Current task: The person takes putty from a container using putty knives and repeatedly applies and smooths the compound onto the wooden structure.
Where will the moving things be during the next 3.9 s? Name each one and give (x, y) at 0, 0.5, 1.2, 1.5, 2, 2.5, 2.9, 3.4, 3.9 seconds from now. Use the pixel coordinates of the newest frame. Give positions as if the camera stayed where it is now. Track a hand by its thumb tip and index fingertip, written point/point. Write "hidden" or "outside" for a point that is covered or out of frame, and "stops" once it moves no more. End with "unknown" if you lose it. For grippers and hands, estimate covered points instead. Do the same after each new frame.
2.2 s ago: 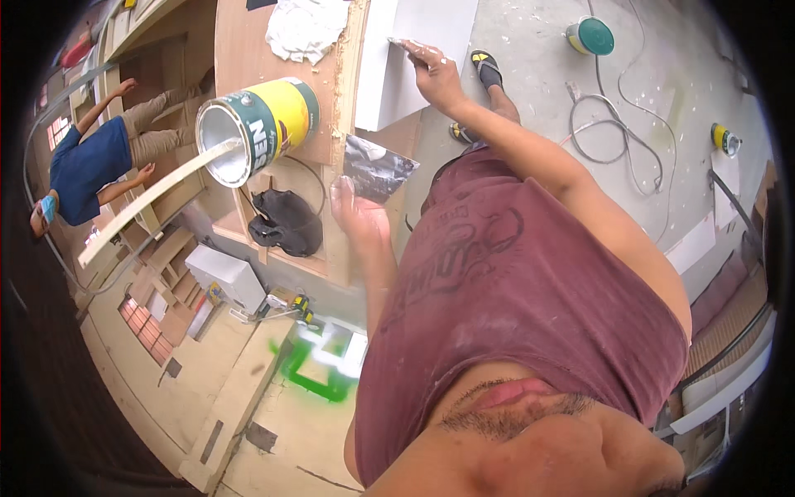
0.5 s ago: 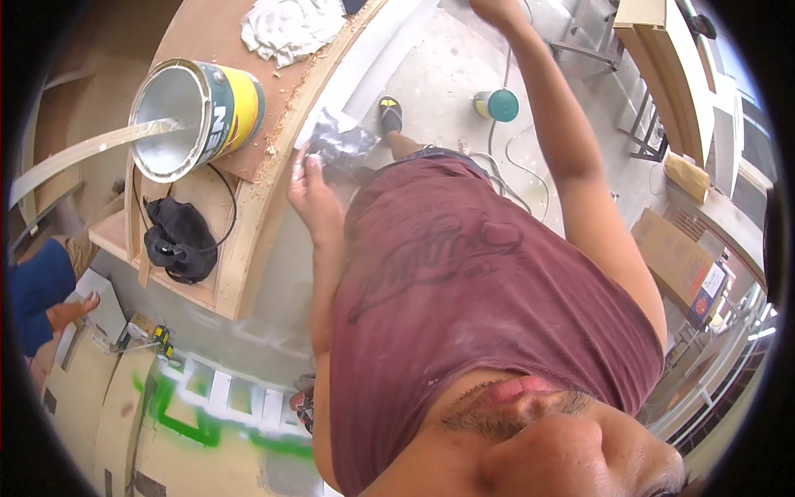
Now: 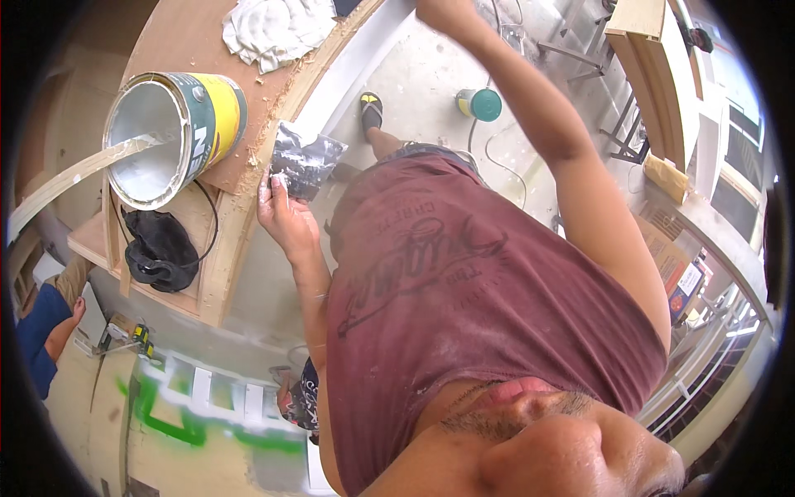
putty-smeared wide metal scraper blade: (306, 159) (298, 161) (288, 178) (318, 135) (273, 162) (272, 200) (302, 189) (278, 189) (315, 210)
dark wide metal scraper blade: hidden hidden (331, 73) (353, 88) (420, 57) (344, 115) (338, 148) (361, 150) (343, 143)
left hand: (275, 180)/(273, 163) (268, 180)/(265, 164) (264, 197)/(261, 182) (290, 154)/(285, 142) (246, 180)/(248, 175) (250, 216)/(247, 205) (276, 201)/(270, 191) (254, 209)/(253, 196) (292, 218)/(298, 208)
right hand: (417, 4)/outside outside (352, 87)/(337, 72) (360, 97)/(346, 82) (419, 58)/(416, 50) (346, 125)/(348, 108) (348, 158)/(339, 134) (365, 146)/(359, 131) (342, 142)/(339, 128)

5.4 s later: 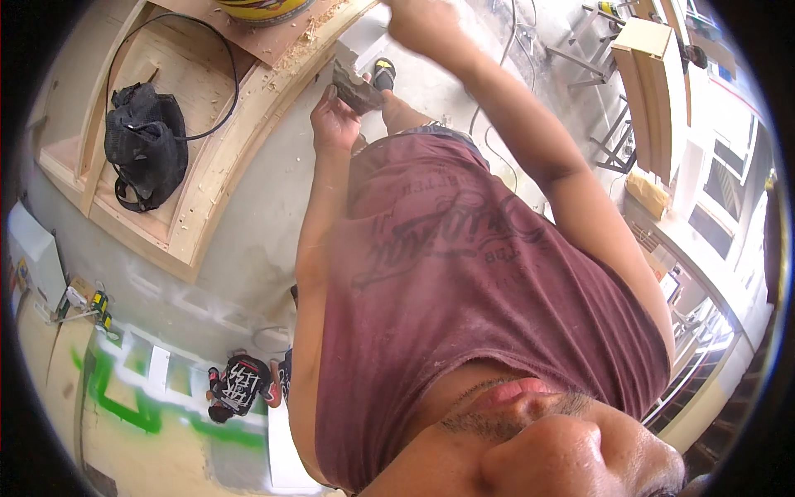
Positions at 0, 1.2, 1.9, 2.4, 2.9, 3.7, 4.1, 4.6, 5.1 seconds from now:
putty-smeared wide metal scraper blade: (355, 89) (336, 117) (329, 124) (335, 127) (329, 124) (326, 130) (316, 143) (302, 150) (345, 90)
dark wide metal scraper blade: hidden hidden hidden hidden hidden (330, 49) (451, 19) (374, 61) (398, 69)
left hand: (321, 92)/(333, 74) (312, 112)/(323, 92) (304, 121)/(315, 101) (310, 124)/(320, 103) (303, 123)/(316, 103) (304, 129)/(314, 109) (296, 139)/(306, 119) (279, 147)/(293, 128) (313, 91)/(310, 81)
right hand: (381, 18)/(382, 16) (393, 13)/(390, 9) (417, 18)/(405, 11) outside outside (352, 62)/(341, 52) (457, 8)/outside (379, 72)/(377, 57) (401, 76)/(390, 56)

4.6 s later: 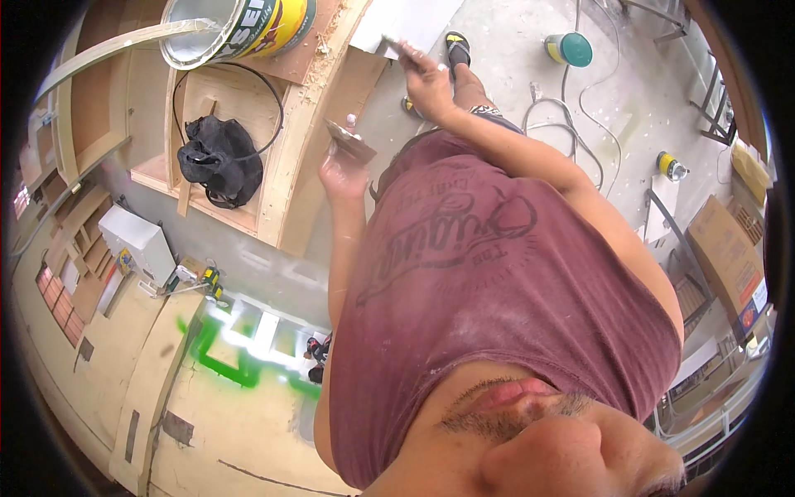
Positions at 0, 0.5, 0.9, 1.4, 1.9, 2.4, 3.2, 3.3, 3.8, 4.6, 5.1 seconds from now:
putty-smeared wide metal scraper blade: (350, 142) (359, 91) (352, 67) (386, 49) (351, 144) (369, 143) (361, 150) (361, 148) (358, 149) (357, 150) (352, 156)
dark wide metal scraper blade: (396, 51) (395, 63) (433, 40) (433, 28) hidden hidden hidden hidden hidden hidden hidden
left hand: (329, 142)/(338, 124) (329, 100)/(327, 91) (318, 84)/(318, 74) (371, 60)/(377, 51) (330, 123)/(342, 116) (355, 121)/(369, 110) (347, 128)/(362, 113) (348, 128)/(362, 113) (346, 130)/(359, 117) (344, 130)/(358, 119) (341, 135)/(353, 123)
right hand: (404, 60)/(399, 46) (397, 71)/(387, 52) (433, 46)/(423, 29) (432, 11)/(428, 0) unknown

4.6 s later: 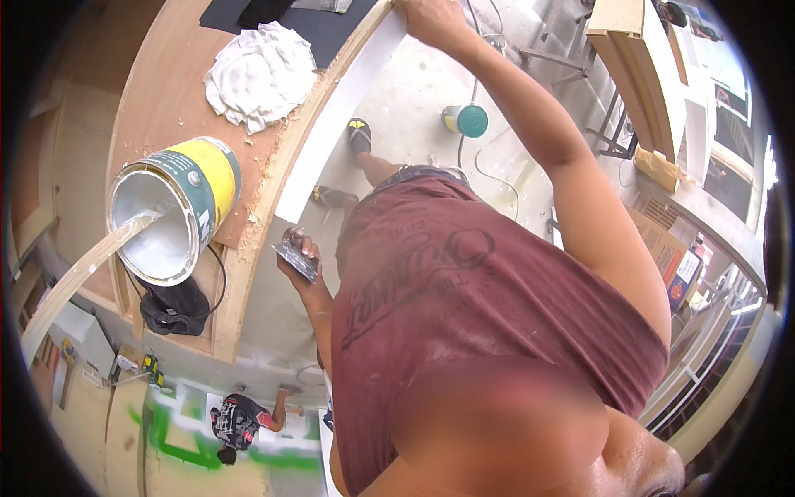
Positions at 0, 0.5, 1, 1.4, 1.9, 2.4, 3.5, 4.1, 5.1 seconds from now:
putty-smeared wide metal scraper blade: (296, 260) (291, 265) (290, 263) (288, 273) (297, 265) (314, 179) (296, 214) (290, 223) (292, 226)
dark wide metal scraper blade: hidden hidden hidden hidden (341, 109) (364, 175) hidden hidden (441, 20)
left hand: (281, 242)/(292, 230) (277, 246)/(287, 234) (275, 247)/(285, 235) (274, 256)/(281, 245) (278, 260)/(282, 253) (292, 195)/(287, 179) (274, 228)/(267, 217) (271, 235)/(264, 223) (275, 237)/(265, 218)
right hand: (418, 7)/(408, 6) outside (410, 33)/(395, 20) outside (362, 122)/(341, 109) (362, 178)/(345, 158) outside outside (439, 16)/(441, 2)

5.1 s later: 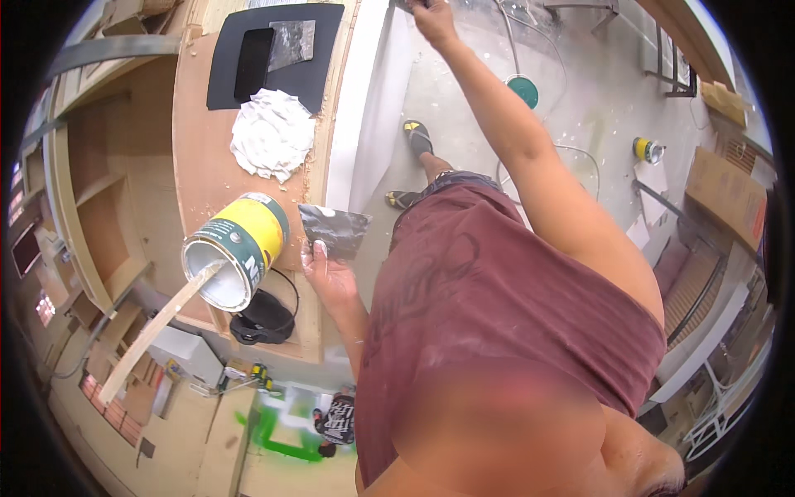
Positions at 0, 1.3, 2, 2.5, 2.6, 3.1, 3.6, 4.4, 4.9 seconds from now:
putty-smeared wide metal scraper blade: (333, 231) (351, 200) (351, 220) (353, 245) (352, 249) (349, 249) (354, 255) (356, 262) (357, 275)
dark wide metal scraper blade: (414, 4) (386, 149) (382, 191) hidden hidden hidden (342, 110) (335, 148) (332, 174)
left hand: (318, 243)/(309, 229) (326, 220)/(320, 209) (339, 228)/(335, 212) (333, 261)/(332, 248) (331, 266)/(329, 253) (328, 270)/(326, 258) (334, 270)/(332, 257) (338, 280)/(337, 270) (339, 293)/(337, 282)
right hand: (410, 1)/outside (393, 148)/(386, 125) (378, 190)/(376, 170) (361, 47)/(368, 42) (363, 48)/(372, 43) (392, 37)/(382, 31) (357, 109)/(352, 105) (354, 154)/(351, 148) (350, 74)/(355, 65)

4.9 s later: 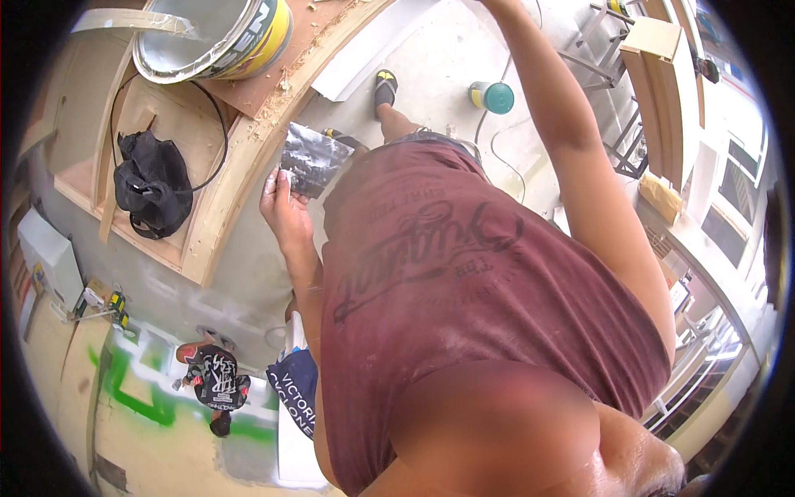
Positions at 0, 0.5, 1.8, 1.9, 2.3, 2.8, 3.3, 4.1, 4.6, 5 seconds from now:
putty-smeared wide metal scraper blade: (314, 159) (307, 167) (301, 174) (300, 174) (313, 150) (324, 124) (326, 135) (335, 139) (328, 166) (312, 164)
dark wide metal scraper blade: (370, 29) (350, 50) hidden hidden outside outside hidden hidden hidden (418, 17)
left hand: (281, 173)/(281, 160) (275, 180)/(275, 168) (270, 190)/(270, 177) (272, 186)/(272, 173) (285, 158)/(285, 151) (292, 134)/(290, 124) (294, 145)/(293, 134) (296, 157)/(295, 146) (297, 180)/(295, 167) (281, 176)/(281, 163)
right hand: outside (371, 57)/(364, 47) outside outside outside outside outside outside outside (433, 31)/(417, 14)

